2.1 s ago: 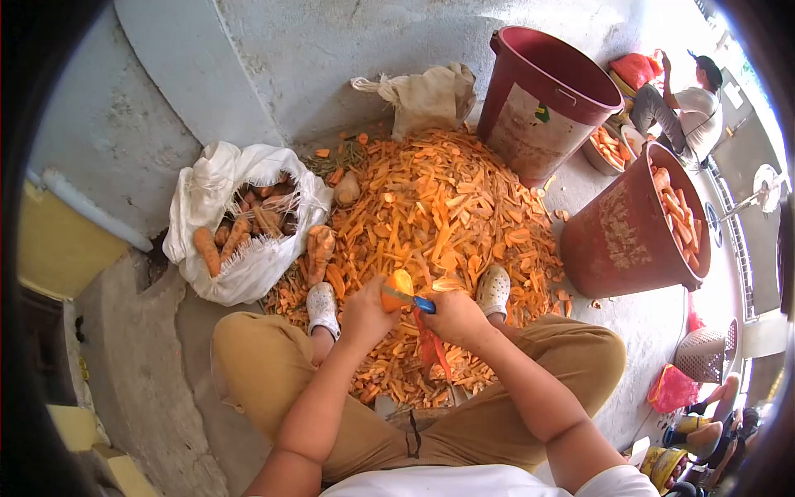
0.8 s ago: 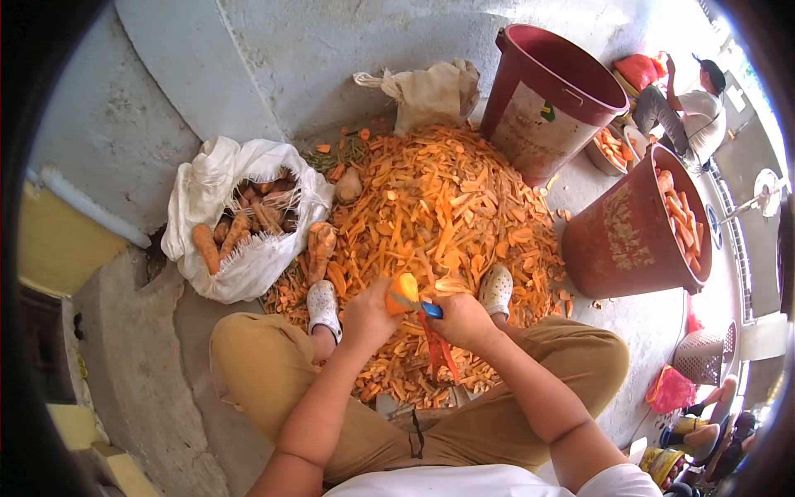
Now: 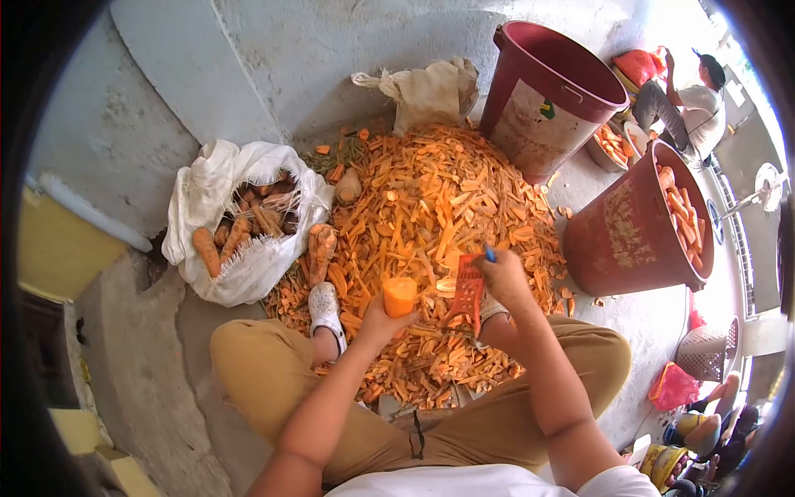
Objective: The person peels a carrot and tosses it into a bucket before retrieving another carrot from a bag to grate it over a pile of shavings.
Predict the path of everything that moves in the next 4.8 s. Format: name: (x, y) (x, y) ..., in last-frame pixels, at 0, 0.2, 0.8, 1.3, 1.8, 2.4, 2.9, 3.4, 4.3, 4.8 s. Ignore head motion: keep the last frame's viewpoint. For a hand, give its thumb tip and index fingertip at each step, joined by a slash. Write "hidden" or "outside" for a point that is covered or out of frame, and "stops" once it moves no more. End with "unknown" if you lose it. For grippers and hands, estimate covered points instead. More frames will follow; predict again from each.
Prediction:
carrot: (399, 297) (400, 305) (411, 358) (649, 48) hidden hidden hidden hidden hidden hidden
blue-handled knife: (489, 253) (600, 245) (663, 276) (663, 264) (608, 232) (509, 189) (478, 180) (492, 174) (504, 193) (520, 191)
orange plastic grater-peeler: (467, 293) (559, 255) (686, 263) (672, 255) (620, 229) (513, 184) (479, 178) (491, 174) (496, 210) (507, 209)
left hand: (415, 312)/(407, 298) (410, 300)/(412, 302) (409, 373)/(391, 360) (595, 72)/(578, 61) (372, 341)/(368, 348) (240, 199)/(238, 203) (242, 195)/(237, 195) (248, 208)/(238, 208) (266, 217)/(273, 220) (294, 249)/(296, 242)
right hand: (478, 261)/(479, 266) (582, 226)/(577, 230) (688, 253)/(684, 255) (684, 243)/(677, 223) (627, 208)/(612, 201) (513, 166)/(503, 170) (479, 160)/(473, 170) (485, 157)/(492, 166) (500, 177)/(495, 182) (512, 174)/(511, 179)

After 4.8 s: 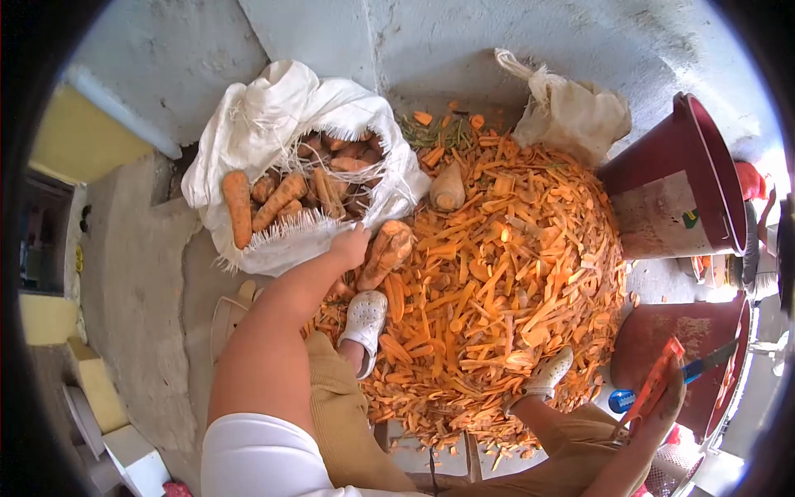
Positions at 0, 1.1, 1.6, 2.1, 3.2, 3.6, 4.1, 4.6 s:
carrot: hidden (358, 251) (582, 444) (578, 435) (566, 398) (571, 426) (546, 426) (546, 433)
blue-handled knife: (673, 378) (645, 383) (722, 410) (741, 360) (717, 385) (713, 335) (660, 377) (678, 389)
orange plastic grater-peeler: (651, 385) (619, 396) (675, 425) (720, 350) (679, 390) (679, 334) (607, 397) (622, 409)
left hand: (357, 248)/(362, 238) (353, 218)/(381, 236) (603, 417)/(621, 422) (593, 412)/(596, 421) (570, 368)/(594, 384) (584, 401)/(587, 417) (574, 379)/(585, 394) (582, 386)/(591, 400)
right hand: (680, 358)/(671, 350) (651, 361)/(640, 334) (709, 405)/(700, 389) (744, 331)/(735, 332) (710, 368)/(695, 366) (707, 315)/(697, 319) (661, 363)/(655, 360) (668, 377)/(657, 368)

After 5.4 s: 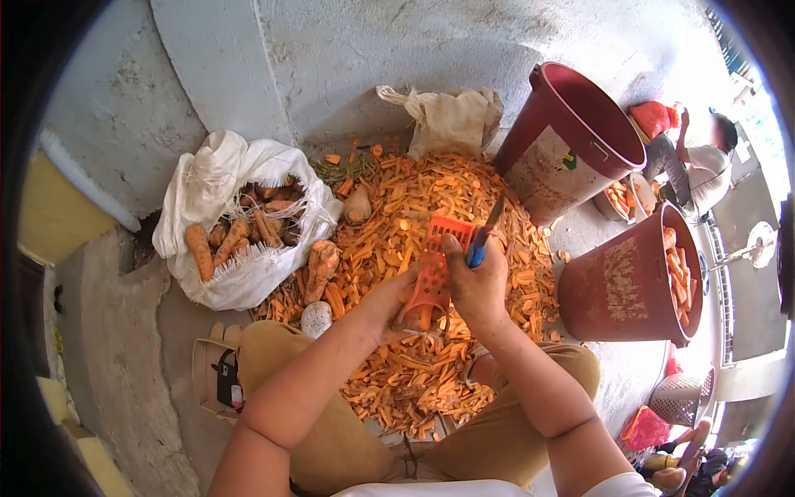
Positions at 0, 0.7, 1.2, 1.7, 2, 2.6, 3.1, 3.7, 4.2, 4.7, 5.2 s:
carrot: (421, 311) (422, 311) (420, 302) (431, 309) (426, 305) (428, 314) (418, 317) (417, 311) (434, 300) (417, 307) (425, 288)
blue-handled knife: (481, 241) (478, 237) (533, 211) (512, 221) (532, 210) (554, 202) (468, 254) (485, 242) (541, 205) (486, 235) (565, 205)
orange plastic grater-peeler: (436, 270) (435, 269) (487, 226) (475, 235) (487, 229) (519, 210) (430, 275) (437, 269) (507, 213) (440, 260) (526, 217)
left hand: (421, 260)/(444, 278) (426, 268)/(445, 284) (421, 266)/(442, 288) (431, 275)/(452, 294) (422, 273)/(445, 293) (427, 280)/(448, 303) (413, 260)/(443, 281) (418, 263)/(441, 281) (432, 274)/(451, 294) (418, 264)/(441, 281) (432, 281)/(437, 284)
right hand: (448, 239)/(456, 243) (443, 235)/(454, 245) (503, 199)/(500, 206) (490, 209)/(496, 217) (503, 201)/(499, 207) (538, 189)/(535, 198) (447, 245)/(454, 256) (454, 235)/(456, 250) (524, 194)/(524, 208) (458, 228)/(464, 244) (542, 197)/(542, 209)

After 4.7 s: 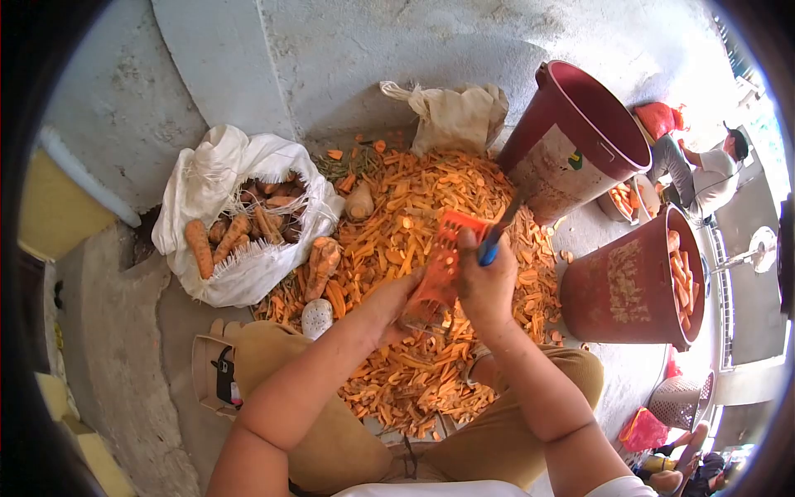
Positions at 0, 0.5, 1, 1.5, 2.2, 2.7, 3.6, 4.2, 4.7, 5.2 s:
carrot: (420, 311) (429, 291) (425, 272) (432, 293) (438, 275) (415, 261) (456, 305) (411, 327) (709, 142) hidden
blue-handled knife: (493, 239) (573, 208) (465, 287) (452, 300) (481, 244) (444, 278) (629, 276) (718, 271) (719, 293) (662, 272)
orange plastic grater-peeler: (445, 263) (533, 219) (460, 319) (446, 332) (453, 266) (447, 316) (602, 289) (682, 266) (696, 287) (672, 262)
left hand: (422, 266)/(445, 284) (436, 285)/(442, 286) (436, 294)/(427, 276) (442, 325)/(446, 297) (435, 292)/(429, 266) (421, 283)/(419, 269) (460, 328)/(461, 315) (404, 341)/(397, 327) (684, 122)/(668, 88) (410, 439)/(414, 432)
right hand: (464, 231)/(470, 247) (550, 199)/(550, 212) (456, 296)/(460, 292) (446, 305)/(448, 304) (460, 246)/(453, 249) (452, 291)/(457, 288) (433, 313)/(439, 313) (707, 246)/(700, 234) (717, 273)/(712, 261) (682, 248)/(674, 243)

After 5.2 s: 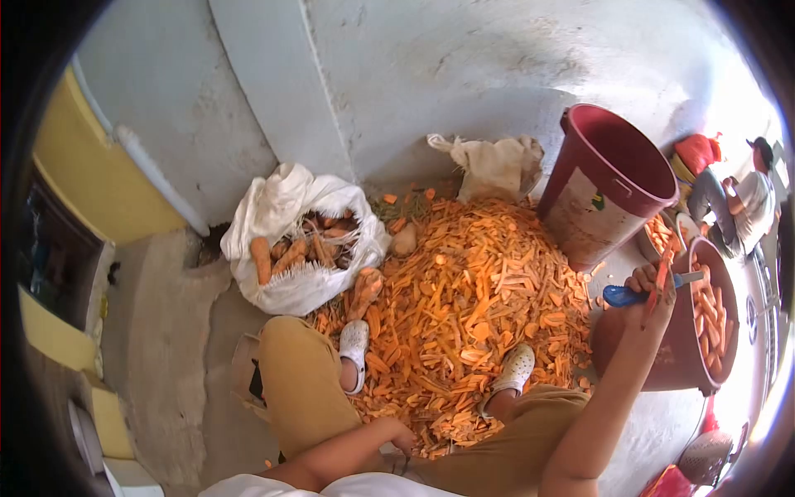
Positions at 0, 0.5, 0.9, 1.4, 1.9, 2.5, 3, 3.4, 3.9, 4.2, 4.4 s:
thick carrot: hidden hidden hidden hidden (323, 217) (360, 238) (431, 324) (432, 302) (424, 299) (425, 304) (427, 307)
blue-handled knife: (648, 290) (554, 254) (528, 258) (531, 242) (546, 241) (521, 250) (549, 247) (534, 223) (469, 230) (461, 238) (525, 215)
orange plastic grater-peeler: (660, 278) (561, 252) (536, 252) (534, 240) (542, 252) (504, 254) (512, 258) (499, 235) (431, 255) (432, 260) (500, 216)
left hand: (406, 448)/(413, 444) (364, 255)/(363, 252) (317, 220)/(315, 219) (322, 229)/(316, 224) (324, 222)/(321, 210) (333, 231)/(344, 231) (426, 331)/(460, 316) (425, 276)/(446, 286) (415, 272)/(436, 275) (416, 270)/(439, 279) (421, 278)/(444, 291)
right hand: (669, 262)/(660, 258) (565, 225)/(553, 229) (537, 238)/(530, 241) (530, 232)/(534, 237) (546, 228)/(545, 232) (518, 221)/(515, 220) (529, 234)/(529, 244) (516, 209)/(511, 221) (448, 226)/(453, 240) (453, 226)/(460, 237) (517, 202)/(516, 208)

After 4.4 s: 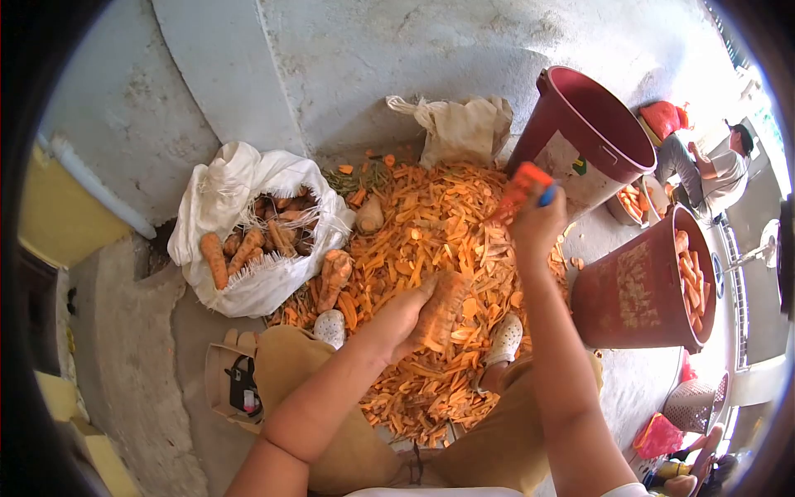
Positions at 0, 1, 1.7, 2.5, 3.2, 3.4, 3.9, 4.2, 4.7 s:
thick carrot: (440, 311) (419, 289) (439, 306) (441, 318) (439, 314) (432, 317) (430, 306) (433, 319) (426, 302)
blue-handled knife: (548, 195) (560, 202) (521, 206) (554, 194) (556, 201) (503, 231) (535, 210) (477, 248) (511, 231)
orange plastic grater-peeler: (518, 195) (527, 194) (489, 217) (517, 210) (519, 212) (457, 259) (497, 222) (443, 273) (462, 255)
left hand: (428, 276)/(456, 288) (408, 257)/(431, 264) (434, 273)/(458, 292) (434, 280)/(459, 304) (433, 279)/(461, 299) (428, 275)/(455, 290) (423, 276)/(451, 291) (419, 271)/(450, 286) (422, 268)/(449, 284)
right hand: (540, 180)/(535, 186) (544, 183)/(534, 192) (509, 195)/(512, 204) (535, 187)/(534, 197) (539, 190)/(535, 203) (479, 223)/(479, 236) (516, 200)/(511, 212) (458, 237)/(464, 250) (483, 224)/(482, 240)

